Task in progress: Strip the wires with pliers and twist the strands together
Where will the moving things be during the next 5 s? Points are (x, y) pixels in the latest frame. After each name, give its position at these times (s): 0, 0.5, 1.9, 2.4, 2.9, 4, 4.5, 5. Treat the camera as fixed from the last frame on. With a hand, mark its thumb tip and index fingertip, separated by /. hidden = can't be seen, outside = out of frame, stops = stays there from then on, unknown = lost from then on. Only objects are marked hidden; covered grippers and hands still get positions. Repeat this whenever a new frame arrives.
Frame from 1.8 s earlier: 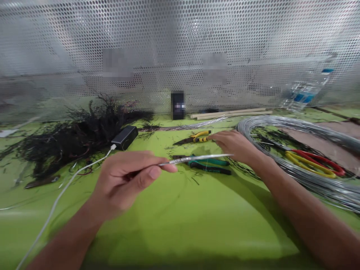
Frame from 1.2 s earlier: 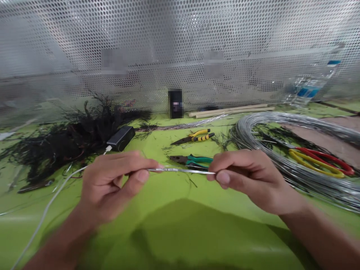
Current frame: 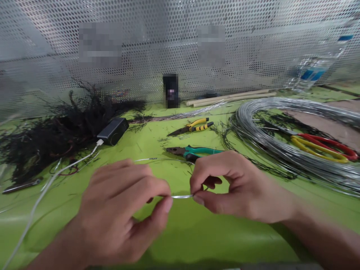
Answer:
silver wire loop: (181, 197) (181, 196) (150, 157) (164, 130) (170, 135) (193, 156) (187, 156) (183, 116)
left hand: (166, 191)/(165, 201) (170, 185)/(169, 187) (59, 127)/(61, 168) unknown
right hand: (196, 196)/(201, 206) (198, 196)/(201, 206) (201, 182)/(205, 189) (200, 192)/(197, 184) (200, 225)/(198, 201) (274, 207)/(262, 213) unknown

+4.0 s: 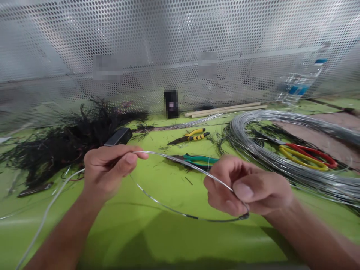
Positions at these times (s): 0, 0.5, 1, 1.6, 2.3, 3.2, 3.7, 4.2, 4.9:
silver wire loop: (186, 163) (179, 162) (177, 135) (175, 130) (177, 142) (174, 148) (174, 154) (170, 155) (176, 135)
left hand: (136, 156)/(146, 153) (136, 143)/(147, 124) (147, 122)/(139, 137) (147, 125)/(155, 126) (160, 137)/(165, 142) (154, 159)/(172, 147) (166, 159)/(176, 160) (155, 159)/(169, 156) (139, 158)/(154, 155)
right hand: (236, 196)/(233, 204) (247, 215)/(229, 188) (206, 142)/(217, 143) (198, 140)/(206, 140) (185, 149)/(193, 148) (192, 157)/(202, 153) (184, 162)/(194, 156) (185, 161)/(195, 156) (213, 129)/(225, 129)

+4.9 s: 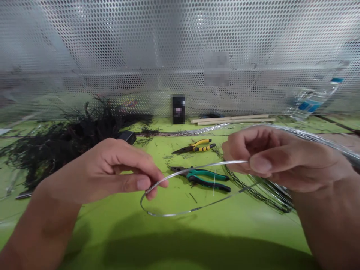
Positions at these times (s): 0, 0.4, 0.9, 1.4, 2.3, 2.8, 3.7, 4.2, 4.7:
silver wire loop: (197, 168) (196, 169) (198, 150) (196, 146) (196, 130) (199, 145) (202, 157) (202, 167) (192, 174)
left hand: (154, 187)/(173, 191) (155, 195)/(169, 201) (148, 160)/(159, 154) (142, 163)/(155, 154) (165, 168)/(183, 166) (169, 173)/(171, 199) (166, 162)/(176, 169) (177, 170)/(185, 178) (183, 169)/(182, 180)
right hand: (243, 173)/(253, 169) (251, 177)/(253, 168) (237, 163)/(251, 165) (244, 166)/(251, 169) (245, 139)/(252, 141) (246, 139)/(252, 141) (239, 162)/(237, 183) (225, 167)/(225, 189) (196, 182)/(222, 197)

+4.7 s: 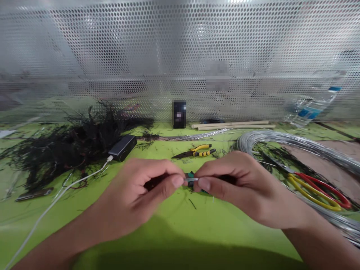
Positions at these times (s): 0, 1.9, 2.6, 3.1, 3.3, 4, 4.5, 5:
silver wire loop: (191, 180) (185, 158) (195, 177) (191, 163) (190, 159) (189, 158) (187, 161) (185, 167)
short thin tie wire: hidden hidden (218, 156) (210, 170) (206, 173) (200, 175) (205, 154) (199, 158)
left hand: (183, 175)/(182, 186) (158, 162)/(166, 168) (173, 172)/(175, 183) (172, 161)/(172, 171) (171, 158)/(172, 167) (170, 158)/(172, 168) (171, 160)/(172, 170) (179, 169)/(186, 166)

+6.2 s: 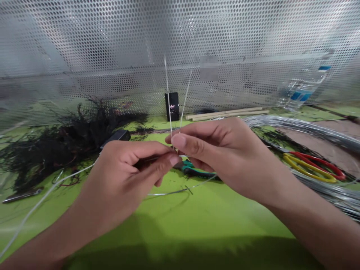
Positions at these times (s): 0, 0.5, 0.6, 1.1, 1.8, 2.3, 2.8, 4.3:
silver wire loop: (180, 156) (178, 153) (177, 153) (175, 151) (174, 152) (174, 148) (179, 146) (177, 144)
short thin tie wire: (177, 143) (180, 140) (180, 139) (174, 139) (168, 136) (167, 131) (174, 136) (166, 138)
left hand: (179, 156)/(164, 182) (178, 153)/(165, 180) (178, 154)/(164, 181) (179, 150)/(162, 179) (179, 152)/(181, 161) (174, 141)/(174, 160) (178, 150)/(171, 151) (163, 145)/(165, 144)
right hand: (166, 145)/(168, 161) (171, 143)/(172, 157) (172, 143)/(171, 159) (173, 139)/(166, 148) (167, 139)/(160, 138) (163, 140)/(162, 136) (169, 134)/(168, 134) (201, 146)/(200, 156)

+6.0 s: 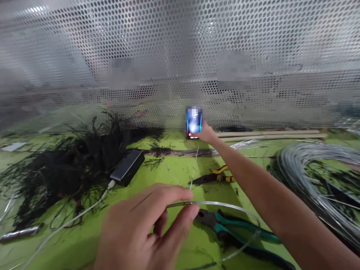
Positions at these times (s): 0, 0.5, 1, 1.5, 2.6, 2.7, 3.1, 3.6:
silver wire loop: (208, 203) (207, 211) outside hidden hidden hidden hidden hidden
short thin tie wire: (191, 187) (191, 194) (231, 251) outside hidden hidden hidden outside
left hand: (189, 200)/(191, 200) (193, 207)/(194, 211) outside/(229, 269) unknown
right hand: (193, 130)/(195, 126) (196, 126)/(200, 123) (232, 175)/(226, 196) unknown

